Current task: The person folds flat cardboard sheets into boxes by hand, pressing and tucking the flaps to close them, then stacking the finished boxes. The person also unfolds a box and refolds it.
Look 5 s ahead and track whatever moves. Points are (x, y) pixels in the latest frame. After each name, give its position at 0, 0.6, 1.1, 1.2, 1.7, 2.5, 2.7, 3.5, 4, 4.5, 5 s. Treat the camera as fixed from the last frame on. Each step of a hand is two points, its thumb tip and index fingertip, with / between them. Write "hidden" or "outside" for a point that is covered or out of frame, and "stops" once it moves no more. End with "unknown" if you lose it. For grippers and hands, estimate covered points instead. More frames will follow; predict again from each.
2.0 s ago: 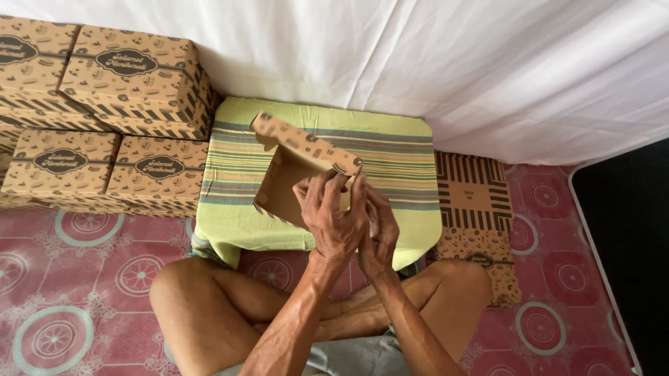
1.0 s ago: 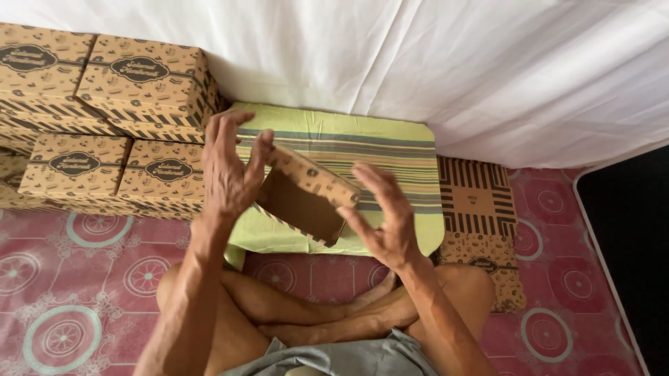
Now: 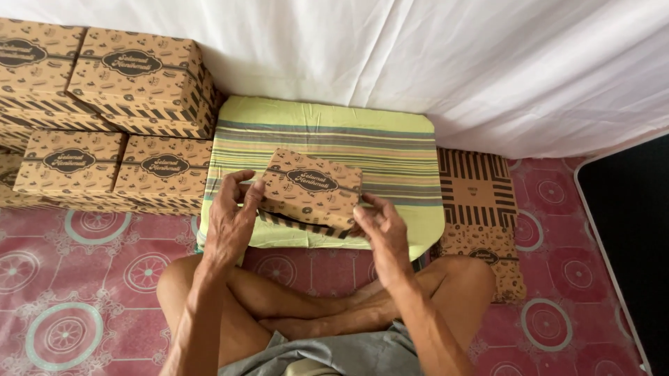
left hand: (259, 179)/(253, 172) (262, 172)/(263, 176) (268, 160)/(274, 184) (270, 160)/(277, 186) (271, 185)/(262, 180) (273, 199)/(271, 200) (273, 198)/(274, 203) (279, 201)/(277, 209) stops
right hand: (355, 213)/(362, 197) (371, 178)/(370, 183) (364, 169)/(365, 168) (368, 167)/(367, 166) (367, 182)/(369, 175) (364, 193)/(370, 190) (364, 192)/(370, 190) (368, 195)/(372, 193) (371, 195)/(373, 198) (372, 195)/(374, 199) (367, 197)/(371, 197)

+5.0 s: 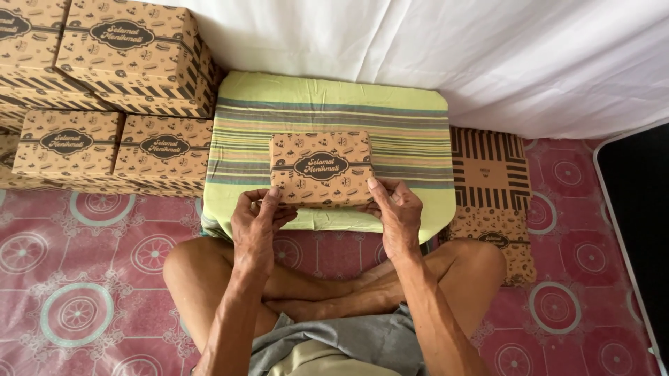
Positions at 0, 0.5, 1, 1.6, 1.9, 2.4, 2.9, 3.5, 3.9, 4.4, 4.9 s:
left hand: (274, 188)/(272, 195) (281, 187)/(277, 197) (287, 188)/(282, 198) (291, 190)/(274, 170) (294, 191)/(279, 169) (280, 176)/(277, 163) (276, 152)/(272, 162) (281, 147)/(274, 162) (314, 209)/(292, 171) (291, 196)/(296, 186) (332, 197)/(342, 188)
right hand: (370, 182)/(374, 182) (373, 181)/(377, 180) (379, 180)/(386, 178) (378, 178)/(383, 175) (376, 182)/(376, 181) (373, 176)/(375, 152) (366, 154)/(371, 151) (367, 153)/(374, 152) (363, 207)/(364, 187) (367, 197)/(362, 198) (349, 196)/(346, 193)

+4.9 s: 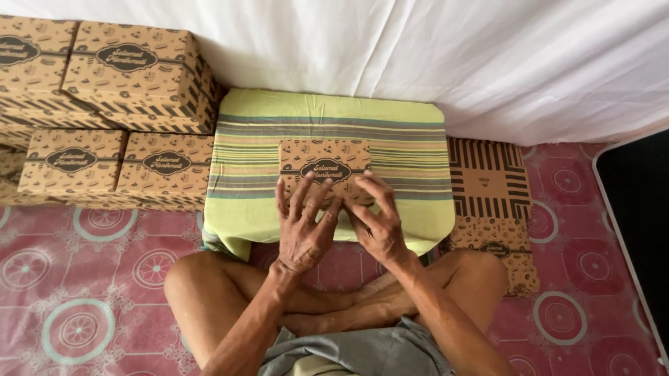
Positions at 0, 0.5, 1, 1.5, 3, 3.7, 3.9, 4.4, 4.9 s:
folded printed cardboard box: (325, 173) (325, 168) (320, 168) (305, 179) hidden hidden hidden hidden hidden
left hand: (331, 204)/(340, 195) (283, 203)/(297, 195) (286, 212)/(272, 188) (280, 229)/(247, 204) unknown
right hand: (347, 204)/(344, 201) (361, 202)/(354, 199) (354, 211)/(360, 185) (337, 238)/(345, 207) (371, 207)/(367, 198) (368, 210)/(366, 195) (369, 212)/(367, 196) (371, 212)/(369, 199) (509, 232)/(514, 228)

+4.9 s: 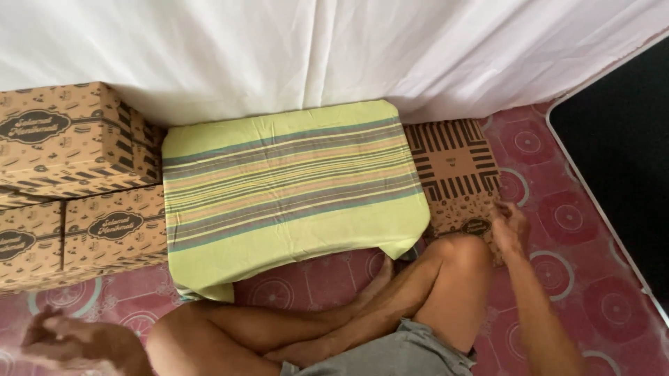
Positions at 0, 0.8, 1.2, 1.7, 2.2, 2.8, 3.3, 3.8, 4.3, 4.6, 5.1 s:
flat printed cardboard sheet: (460, 190) (460, 190) (458, 188) (459, 189) (456, 189) (456, 190) (452, 189) (451, 191) (451, 195) (453, 190) (482, 162)
left hand: (39, 320)/(44, 312) (224, 204)/(226, 208) (221, 203)/(227, 206) (220, 203)/(227, 207) (223, 203)/(229, 206) stops
right hand: (490, 208)/(494, 203) (493, 222)/(503, 219) (493, 228)/(502, 231) (497, 229)/(511, 228) (501, 232)/(507, 229) (501, 230)/(508, 227) (483, 235)/(497, 232) (484, 239)/(491, 236) (489, 237)/(494, 240) (490, 223)/(496, 227) (541, 179)/(547, 181)

